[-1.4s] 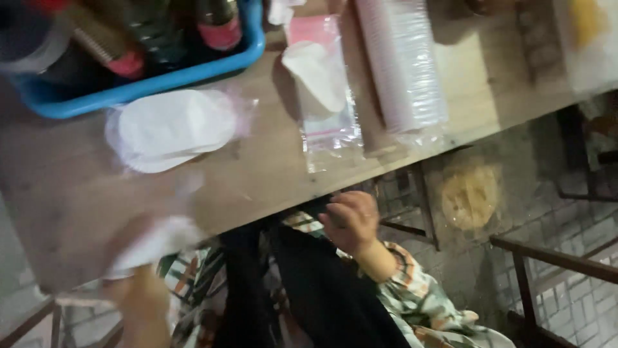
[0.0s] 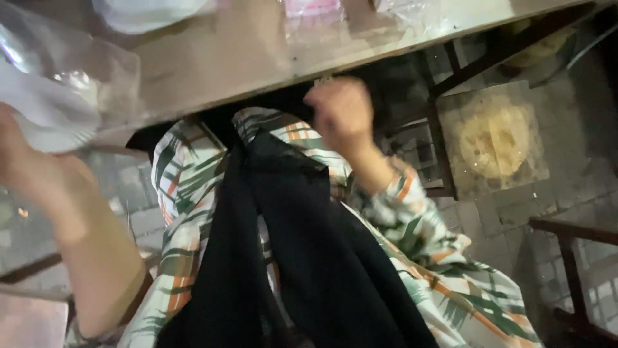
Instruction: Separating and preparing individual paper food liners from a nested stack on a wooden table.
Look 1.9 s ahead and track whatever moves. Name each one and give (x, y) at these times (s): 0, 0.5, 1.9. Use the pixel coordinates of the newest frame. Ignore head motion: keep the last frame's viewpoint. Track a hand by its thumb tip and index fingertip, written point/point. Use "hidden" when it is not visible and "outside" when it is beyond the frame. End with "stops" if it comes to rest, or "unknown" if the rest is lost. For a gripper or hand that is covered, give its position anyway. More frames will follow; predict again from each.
white paper liner bunch: (46, 108) outside (176, 121)
clear empty plastic wrapper: (82, 72) (60, 128) hidden
left hand: outside outside (154, 100)/(174, 110)
right hand: (325, 95)/(323, 92) (289, 34)/(274, 30) (177, 80)/(171, 85)

